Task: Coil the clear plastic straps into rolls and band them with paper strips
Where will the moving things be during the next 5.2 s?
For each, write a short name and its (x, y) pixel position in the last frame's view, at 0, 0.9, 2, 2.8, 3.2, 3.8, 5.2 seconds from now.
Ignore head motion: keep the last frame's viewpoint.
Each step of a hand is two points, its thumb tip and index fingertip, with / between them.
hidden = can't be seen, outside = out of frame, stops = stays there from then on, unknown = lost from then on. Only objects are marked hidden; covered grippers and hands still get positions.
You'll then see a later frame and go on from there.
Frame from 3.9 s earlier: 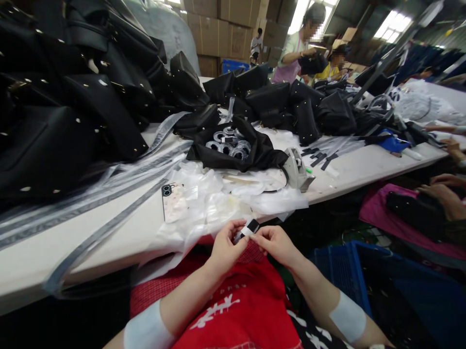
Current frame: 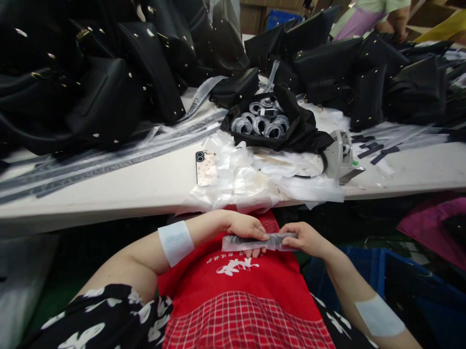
clear-wrapped dark strap: (271, 241) (276, 177) (280, 210) (276, 199) (285, 198) (289, 206) (288, 209)
left hand: (273, 240)/(265, 254) (259, 155)/(260, 162) (281, 217)/(279, 210) (284, 207)/(270, 208) (280, 175)/(290, 204) (284, 191)/(280, 220) (290, 205)/(276, 212)
right hand: (279, 241)/(279, 242) (281, 229)/(279, 227) (301, 234)/(287, 247) (305, 227)/(296, 244) (279, 222)/(270, 221) (309, 215)/(305, 212) (288, 220)/(287, 224)

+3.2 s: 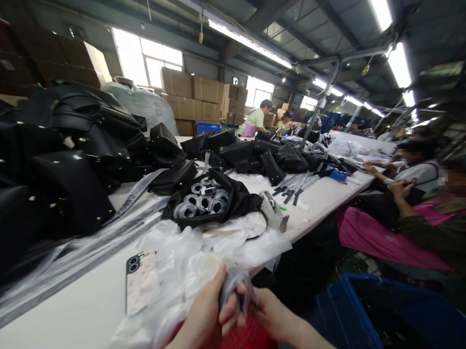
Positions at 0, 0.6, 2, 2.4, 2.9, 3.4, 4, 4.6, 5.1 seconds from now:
clear-wrapped dark strap: (236, 284) (245, 289) (246, 293) (245, 312) (234, 298) (231, 298) (228, 299) outside outside
left hand: (222, 262)/(242, 289) (234, 274)/(242, 315) (246, 286)/(239, 302) (240, 290)/(226, 321) (234, 275)/(234, 316) (220, 267)/(229, 276) (211, 277)/(222, 276) (226, 336)/(236, 340) (218, 325)/(232, 342)
right hand: (242, 319)/(235, 321) (268, 286)/(266, 282) (249, 310)/(252, 315) (260, 331)/(260, 332) (252, 298)/(250, 306) (235, 306)/(231, 307) (232, 300)/(228, 295) (227, 335)/(225, 329) (222, 237)/(225, 237)

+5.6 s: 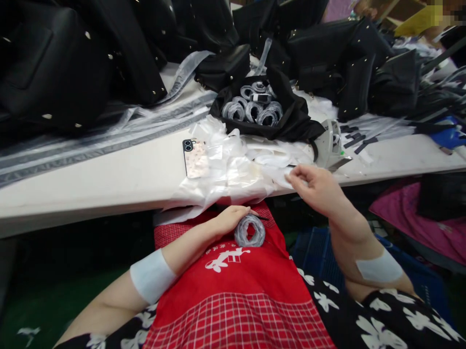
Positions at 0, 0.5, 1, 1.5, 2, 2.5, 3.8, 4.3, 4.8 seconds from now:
clear-wrapped dark strap: (250, 232) (251, 233) (257, 239) (259, 237) (261, 237) (262, 218) (277, 211) (267, 197) (256, 195)
white paper strip: (289, 173) (258, 222) (267, 216) (266, 219) (265, 221) (269, 210) (275, 212) (270, 198) (256, 193)
left hand: (254, 209)/(260, 217) (257, 212)/(258, 223) (267, 226)/(261, 228) (263, 222)/(259, 228) (266, 226)/(261, 219) (275, 208)/(269, 203) (278, 209)/(273, 197) (272, 203)/(266, 187) (262, 197)/(259, 194)
right hand: (288, 179)/(291, 182) (256, 224)/(261, 225) (263, 215)/(267, 219) (266, 214)/(260, 219) (263, 224)/(261, 222) (278, 225)/(267, 206) (345, 165)/(341, 169) (296, 192)/(290, 196) (263, 205)/(259, 211)

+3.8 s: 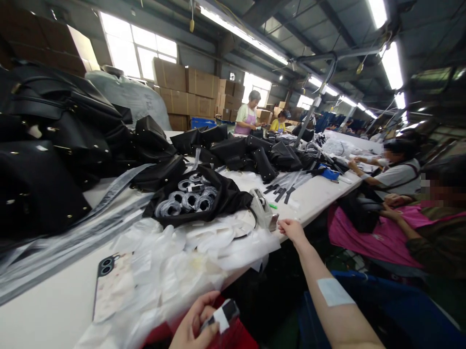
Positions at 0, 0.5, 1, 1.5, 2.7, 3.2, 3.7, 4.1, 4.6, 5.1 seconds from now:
clear-wrapped dark strap: (222, 317) (206, 302) (193, 306) (189, 283) hidden hidden hidden hidden hidden hidden
clear-wrapped dark strap: hidden hidden hidden hidden outside (201, 261) outside outside outside outside
white paper strip: (221, 319) (209, 303) (192, 303) (183, 305) hidden hidden hidden hidden hidden hidden
left hand: (218, 316)/(218, 293) (210, 309)/(205, 287) (198, 307)/(198, 302) (183, 307)/(188, 294) outside outside outside outside outside outside
right hand: (278, 220)/(278, 224) (232, 280)/(232, 285) (199, 322)/(201, 330) (189, 307)/(183, 297) (147, 309)/(157, 312) (172, 257)/(174, 263) unknown

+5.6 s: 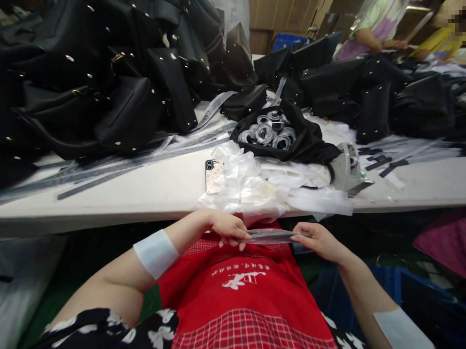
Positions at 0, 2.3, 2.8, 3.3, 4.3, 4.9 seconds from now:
clear-wrapped dark strap: (269, 236) (316, 222) (290, 202) (273, 201) (277, 198) (268, 213)
left hand: (255, 240)/(240, 252) (313, 220)/(299, 245) (295, 206)/(288, 202) (272, 179)/(282, 207) (285, 209)/(275, 209) (263, 193)/(263, 213)
right hand: (293, 236)/(297, 240) (316, 233)/(317, 212) (303, 245)/(292, 254) (307, 221)/(299, 226) (316, 204)/(306, 224) (280, 228)/(261, 225)

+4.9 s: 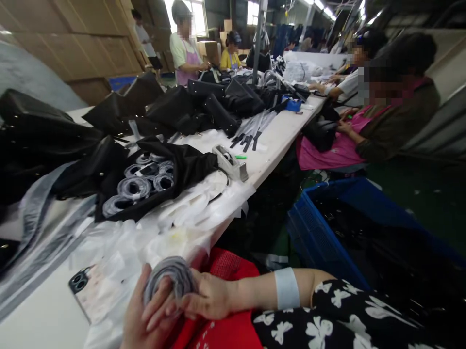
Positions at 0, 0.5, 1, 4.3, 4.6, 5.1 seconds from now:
clear-wrapped dark strap: (170, 283) (192, 280) (195, 271) (188, 319) (190, 317) (194, 319)
grey tape dispenser: (231, 164) (231, 164) (231, 164) (223, 158) stops
left hand: (155, 264)/(161, 293) (191, 263)/(192, 268) (178, 263)/(189, 271) (170, 284)/(197, 285) (173, 283)/(200, 283) (177, 287)/(201, 285)
right hand: (179, 296)/(174, 302) (196, 283)/(199, 283) (196, 272)/(191, 267) (215, 162)/(220, 162) (228, 170)/(226, 170) (209, 214)/(207, 216)

